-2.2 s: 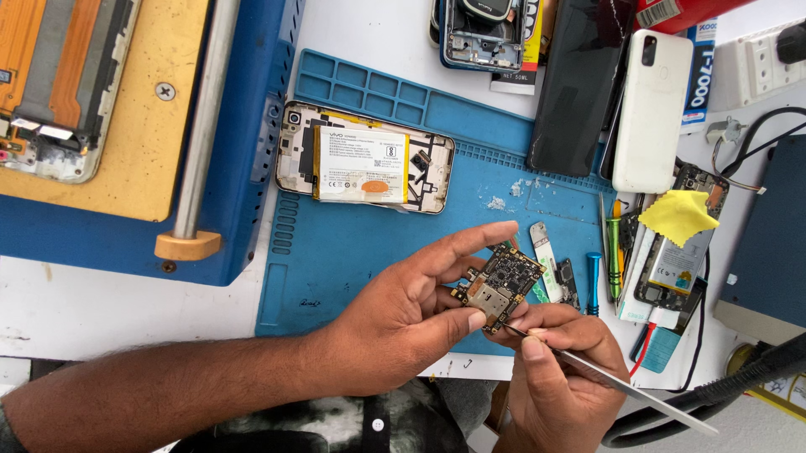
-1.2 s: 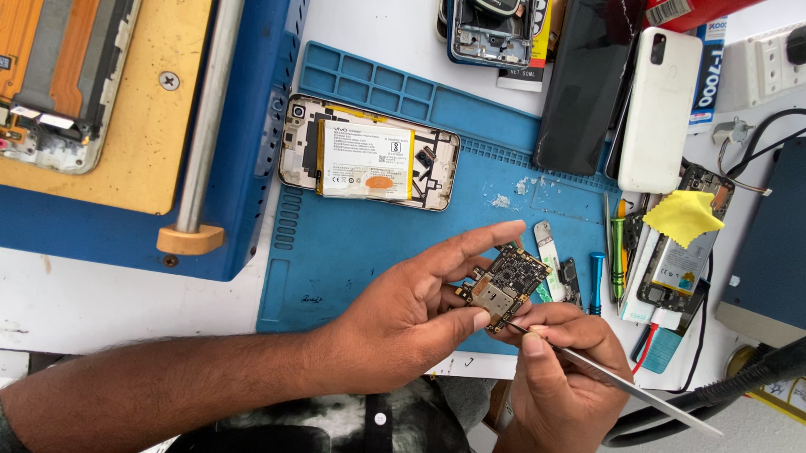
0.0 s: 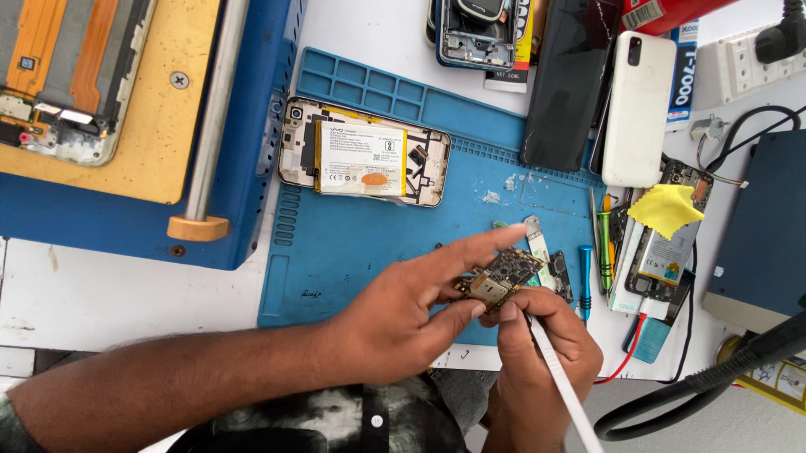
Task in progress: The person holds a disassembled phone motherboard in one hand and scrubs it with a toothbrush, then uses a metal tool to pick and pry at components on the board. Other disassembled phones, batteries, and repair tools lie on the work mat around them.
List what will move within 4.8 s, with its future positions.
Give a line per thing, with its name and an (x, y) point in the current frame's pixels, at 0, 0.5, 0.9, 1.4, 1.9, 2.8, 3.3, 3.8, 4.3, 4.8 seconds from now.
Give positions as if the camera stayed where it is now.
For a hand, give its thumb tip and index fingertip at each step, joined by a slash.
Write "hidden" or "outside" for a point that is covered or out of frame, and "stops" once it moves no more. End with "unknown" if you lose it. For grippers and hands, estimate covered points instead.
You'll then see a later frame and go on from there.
phone motherboard: (501, 278) (498, 283) (498, 280) (491, 282) (486, 256) (462, 207) (486, 266) (492, 295) (480, 306) (480, 306)
metal tweezers: (557, 371) (560, 375) (571, 372) (596, 388) (557, 378) (506, 291) stops
left hand: (475, 309)/(513, 231) (470, 312)/(517, 240) (476, 295)/(506, 219) (469, 290)/(494, 250) (459, 254)/(477, 196) (435, 217)/(452, 164) (452, 296)/(491, 225) (445, 309)/(490, 246) (433, 297)/(457, 267) (430, 297)/(454, 268)
right hand: (509, 309)/(509, 297) (502, 308)/(501, 300) (537, 297)/(523, 306) (546, 307)/(536, 283) (503, 288)/(510, 275) (472, 265)/(496, 216) (492, 311)/(572, 272) (500, 323)/(577, 295) (490, 334)/(602, 325) (490, 334)/(593, 318)

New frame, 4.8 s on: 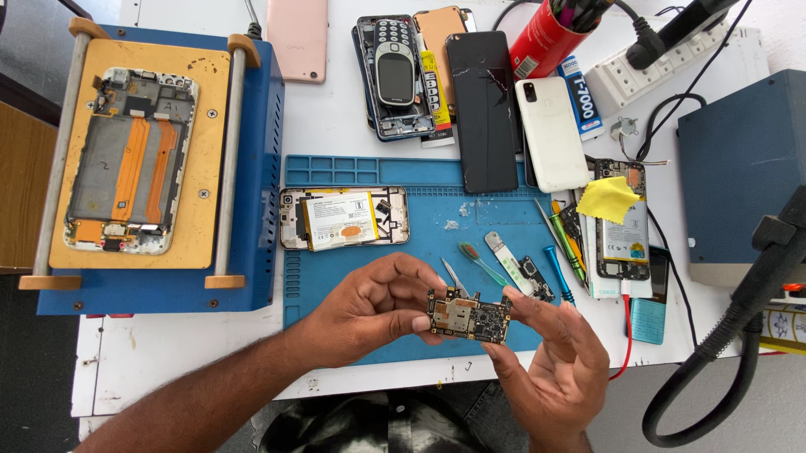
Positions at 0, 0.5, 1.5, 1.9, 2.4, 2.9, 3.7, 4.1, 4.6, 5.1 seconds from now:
left hand: (423, 318)/(439, 290) (425, 320)/(439, 291) (428, 321)/(445, 289) (429, 320)/(449, 286) (434, 315)/(461, 281) (435, 295)/(448, 310) (433, 288)/(450, 306) (435, 289)/(450, 304) stops
right hand: (491, 344)/(565, 302) (496, 343)/(560, 303) (496, 345)/(553, 307) (496, 346)/(553, 308) (494, 345)/(546, 305) (510, 313)/(504, 298) (519, 311)/(506, 298) (514, 313)/(506, 298) (514, 311)/(506, 299) (509, 316)/(500, 301)

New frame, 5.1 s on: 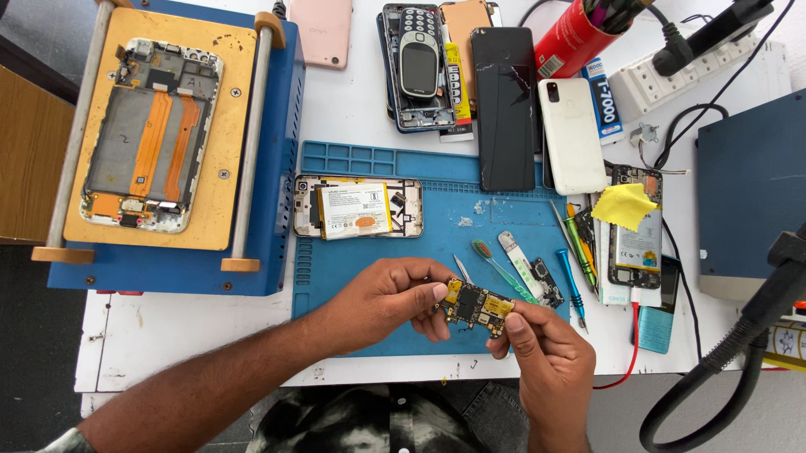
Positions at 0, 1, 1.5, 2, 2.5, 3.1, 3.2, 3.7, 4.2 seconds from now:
phone motherboard: (479, 307) (455, 310) (468, 313) (487, 361) (492, 386) stops
left hand: (441, 286)/(458, 295) (453, 323)/(454, 305) (441, 289)/(469, 290) (443, 336)/(492, 320) (440, 369)/(488, 348) stops
right hand: (515, 317)/(506, 301) (489, 326)/(489, 307) (501, 324)/(501, 304) (516, 398)/(535, 351) (522, 425)/(536, 374) stops

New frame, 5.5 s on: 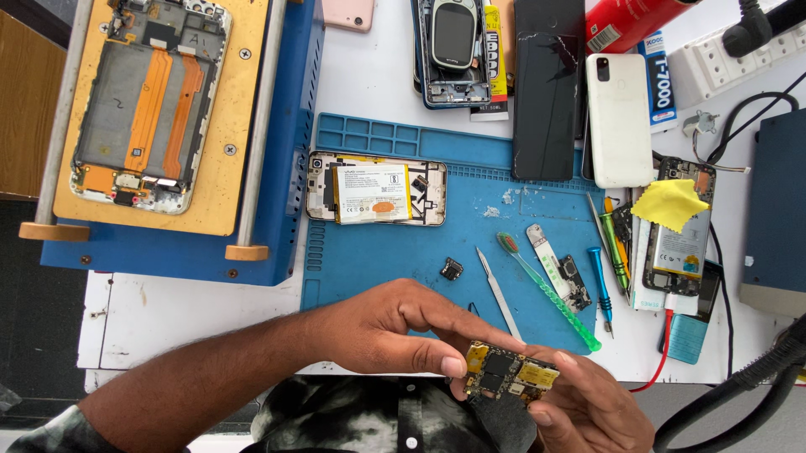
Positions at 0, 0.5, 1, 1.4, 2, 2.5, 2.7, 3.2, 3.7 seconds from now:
phone motherboard: (510, 374) (511, 374) (510, 372) (509, 367) (471, 304) (439, 255) (439, 258) (449, 262) (456, 265)
metal tweezers: (502, 301) (502, 301) (502, 301) (502, 301) (502, 301) (502, 301) (502, 301) (524, 292) (511, 297)
left hand: (461, 364)/(507, 346) (459, 361)/(504, 345) (458, 357)/(504, 341) (456, 350)/(505, 333) (467, 315)/(485, 305) (433, 253)/(450, 229) (438, 249)/(453, 240) (450, 256)/(460, 240) (458, 268)/(476, 235)
right hand: (538, 399)/(566, 352) (540, 401)/(566, 354) (542, 400)/(567, 356) (544, 399)/(589, 350) (502, 331)/(515, 297) (577, 294)/(585, 278) (535, 305)/(541, 295) (520, 294)/(521, 287) (519, 326)/(526, 283)

